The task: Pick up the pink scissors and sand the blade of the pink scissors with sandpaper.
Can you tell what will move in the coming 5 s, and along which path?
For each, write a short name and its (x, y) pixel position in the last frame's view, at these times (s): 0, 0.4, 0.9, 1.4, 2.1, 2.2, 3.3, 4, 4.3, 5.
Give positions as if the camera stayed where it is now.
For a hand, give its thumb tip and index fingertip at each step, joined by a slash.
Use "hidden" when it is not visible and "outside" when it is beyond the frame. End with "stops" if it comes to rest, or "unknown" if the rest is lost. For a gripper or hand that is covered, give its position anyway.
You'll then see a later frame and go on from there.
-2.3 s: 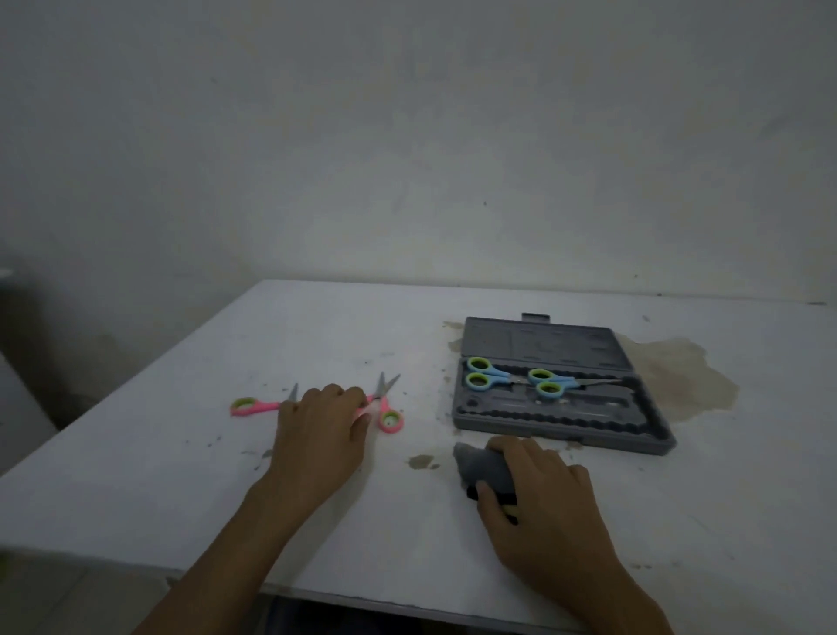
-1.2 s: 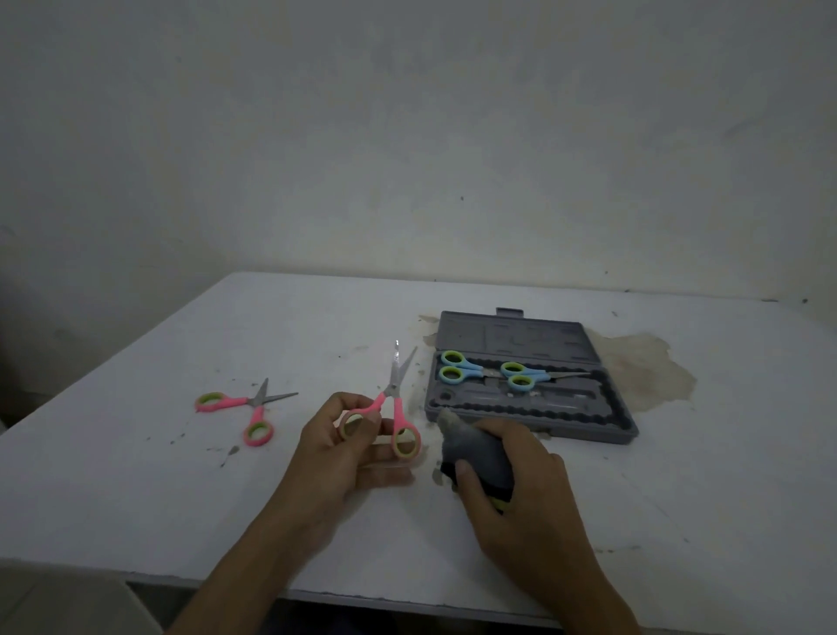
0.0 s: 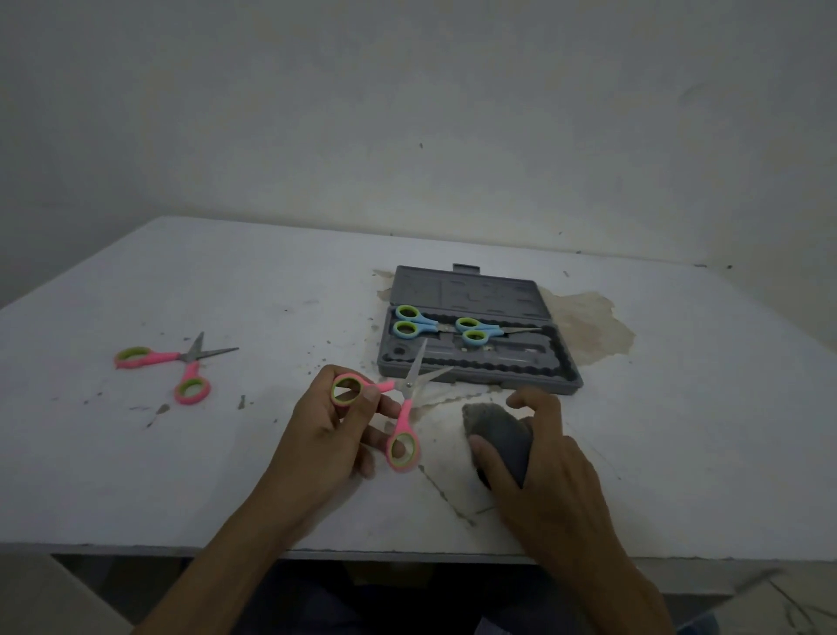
pink scissors: (396, 399) (399, 410) (388, 401) (395, 413) (396, 420) (396, 419) (390, 413) (388, 412) (394, 414) (385, 417)
gray and yellow sanding cloth: (504, 448) (494, 459) (456, 462) (456, 456) (453, 442) (459, 439) (458, 433) (453, 444) (473, 436) (442, 445)
right hand: (466, 432)/(500, 402) (466, 458)/(479, 409) (433, 461)/(435, 415) (434, 458)/(440, 414) (435, 440)/(433, 399) (436, 441)/(432, 399) (429, 437)/(428, 396) (424, 439)/(425, 393) (443, 427)/(441, 383) (425, 441)/(415, 410)

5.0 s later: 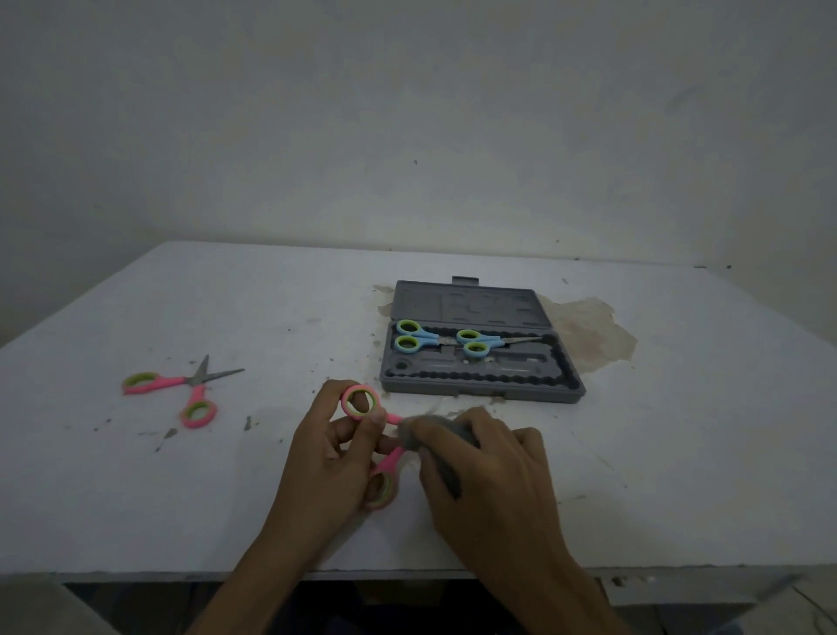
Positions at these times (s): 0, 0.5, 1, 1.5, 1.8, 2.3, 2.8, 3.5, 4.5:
pink scissors: (388, 435) (387, 434) (397, 429) (399, 427) (407, 421) (402, 428) (406, 427) (393, 424) (415, 427)
gray and yellow sanding cloth: (446, 461) (447, 459) (487, 434) (447, 463) (458, 457) (445, 478) (457, 463) (472, 430) (535, 447)
left hand: (381, 406)/(376, 400) (385, 407)/(380, 402) (382, 404)/(380, 414) (383, 407)/(380, 404) (391, 410)/(391, 393) (394, 406)/(389, 394) (398, 401)/(396, 391) (375, 388)/(374, 385) (402, 423)/(404, 417)
right hand: (429, 457)/(418, 427) (421, 459)/(409, 421) (463, 425)/(475, 384) (416, 450)/(411, 409) (422, 450)/(420, 405) (415, 468)/(410, 427) (427, 452)/(424, 406) (465, 404)/(460, 398) (510, 428)/(508, 396)

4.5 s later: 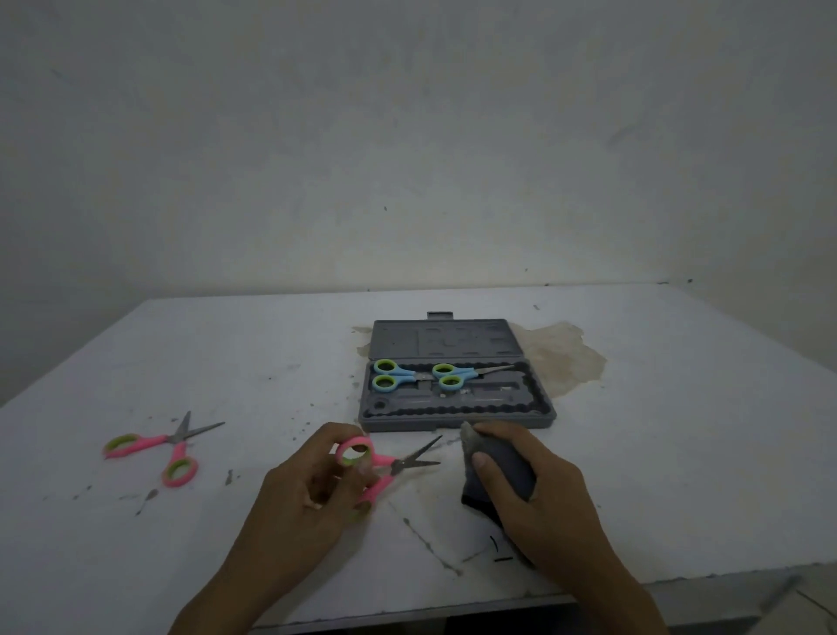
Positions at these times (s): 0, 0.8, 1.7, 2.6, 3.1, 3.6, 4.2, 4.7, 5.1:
pink scissors: (385, 467) (391, 485) (393, 478) (397, 477) (381, 453) (392, 450) (386, 458) (385, 457) (378, 462)
gray and yellow sanding cloth: (502, 475) (499, 487) (498, 487) (498, 488) (499, 484) (497, 482) (445, 483) (456, 485) (448, 492)
left hand: (372, 465)/(374, 458) (382, 490)/(384, 484) (374, 496)/(374, 476) (371, 438)/(382, 441) (342, 421)/(356, 424) (352, 424)/(365, 422) (344, 431)/(357, 429) (343, 433)/(356, 432) (333, 434)/(347, 435)
right hand: (477, 459)/(474, 428) (479, 470)/(475, 436) (480, 472)/(475, 440) (481, 475)/(472, 440) (480, 499)/(503, 474) (467, 482)/(500, 458) (422, 489)/(414, 441) (426, 493)/(424, 447) (420, 503)/(416, 451)

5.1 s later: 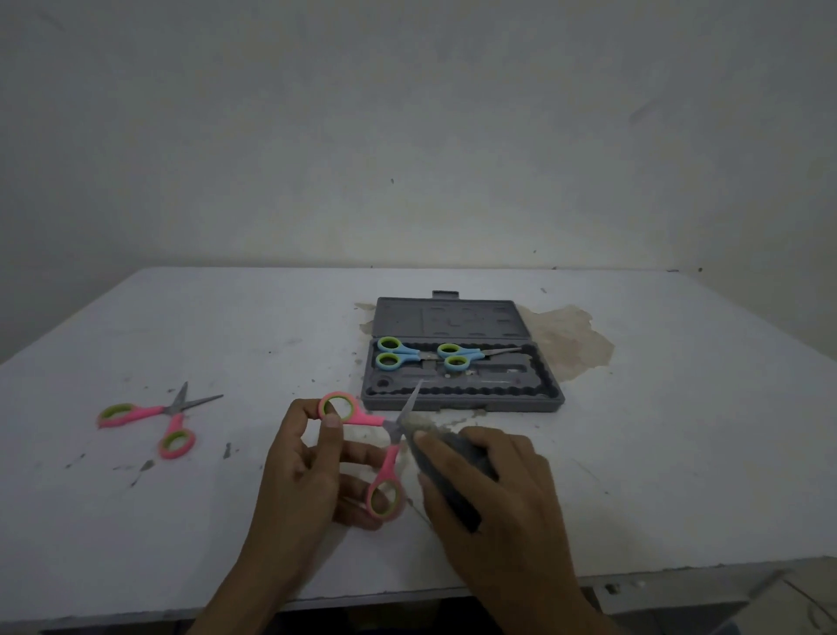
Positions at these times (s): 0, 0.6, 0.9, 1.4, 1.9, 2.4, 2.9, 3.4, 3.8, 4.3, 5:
pink scissors: (385, 440) (375, 441) (384, 444) (380, 445) (379, 443) (374, 446) (369, 445) (368, 445) (370, 453) (375, 454) (376, 458)
gray and yellow sanding cloth: (456, 473) (475, 464) (446, 452) (442, 453) (435, 460) (428, 465) (423, 475) (426, 469) (484, 437) (443, 455) (481, 468)
right hand: (427, 483)/(424, 430) (445, 466)/(449, 419) (426, 465)/(403, 425) (423, 462)/(404, 425) (405, 479)/(391, 436) (404, 479)/(390, 429) (391, 479)/(380, 433) (399, 476)/(387, 423) (461, 431)/(458, 390) (415, 459)/(398, 415) (469, 447)/(480, 437)

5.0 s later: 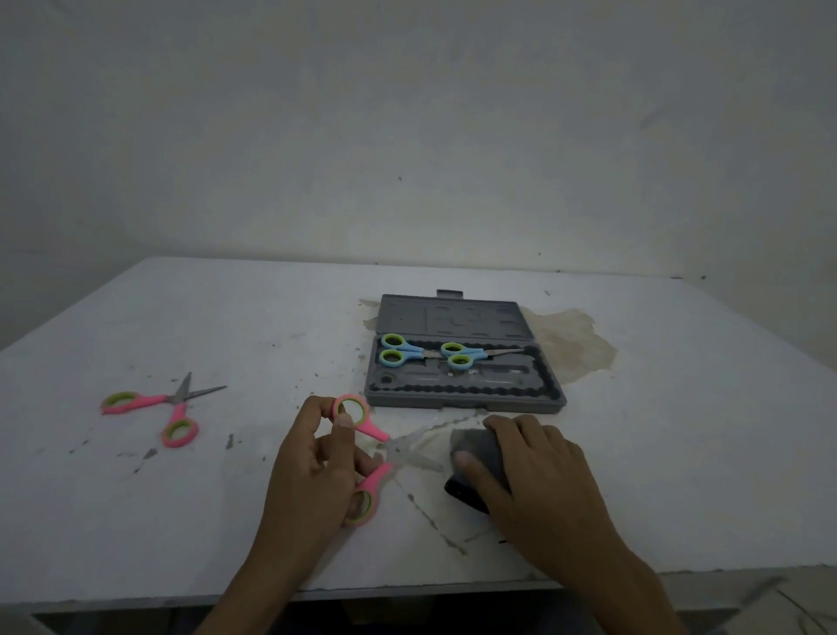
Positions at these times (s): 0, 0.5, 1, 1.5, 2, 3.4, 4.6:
pink scissors: (379, 453) (398, 447) (404, 459) (369, 434) (380, 426) (401, 420) (371, 414)
gray and yellow sanding cloth: (483, 466) (450, 465) (451, 487) (498, 471) (465, 481) (452, 454) (415, 453)
left hand: (351, 410)/(365, 412) (390, 422)/(394, 411) (391, 419)/(396, 408) (337, 406)/(348, 403) (347, 386)/(355, 385) (374, 384)/(381, 387) (337, 381)/(347, 400)
right hand: (472, 445)/(481, 436) (421, 461)/(405, 407) (417, 478)/(417, 470) (475, 421)/(488, 405) (462, 410)/(448, 418) (422, 453)/(417, 419) (389, 465)/(382, 426)

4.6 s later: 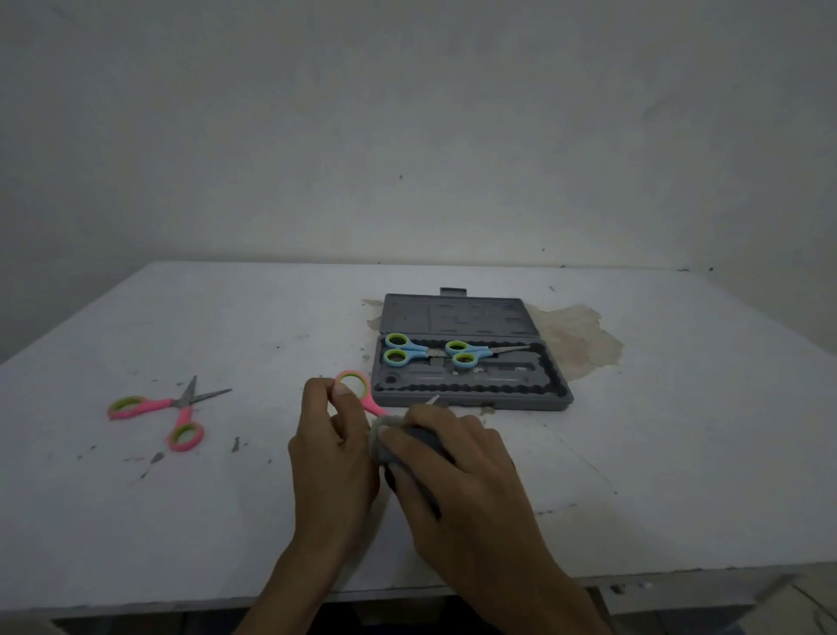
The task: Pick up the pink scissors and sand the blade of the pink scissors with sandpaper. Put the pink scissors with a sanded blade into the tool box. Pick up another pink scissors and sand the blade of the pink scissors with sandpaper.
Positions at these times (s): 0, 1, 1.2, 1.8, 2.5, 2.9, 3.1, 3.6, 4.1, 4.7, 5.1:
pink scissors: (377, 415) (378, 440) (385, 441) (412, 440) (393, 391) (447, 360) (443, 367) (436, 372) (433, 370) stops
pink scissors: (175, 410) (175, 410) (175, 410) (175, 410) (175, 410) (175, 410) (175, 410) (175, 410) (175, 410) (175, 410) (186, 425)
gray and yellow sanding cloth: (421, 454) (483, 463) (482, 454) (482, 454) (490, 448) (485, 453) (485, 454) (487, 453) (483, 454) (508, 475) (508, 475)
left hand: (341, 382)/(352, 401) (332, 397)/(347, 424) (338, 397)/(352, 422) (436, 476)/(397, 379) (386, 408)/(381, 356) (438, 366)/(435, 339) (434, 369)/(434, 343) (436, 371)/(435, 347) (440, 370)/(429, 341) (222, 426)/(226, 411) (158, 421)/(166, 405)
right hand: (395, 466)/(387, 427) (435, 467)/(444, 406) (414, 468)/(426, 387) (461, 435)/(461, 422) (460, 440)/(475, 398) (458, 462)/(471, 409) (455, 459)/(469, 408) (461, 467)/(473, 403) (452, 459)/(468, 407) (346, 467)/(350, 480) (347, 474)/(344, 480)

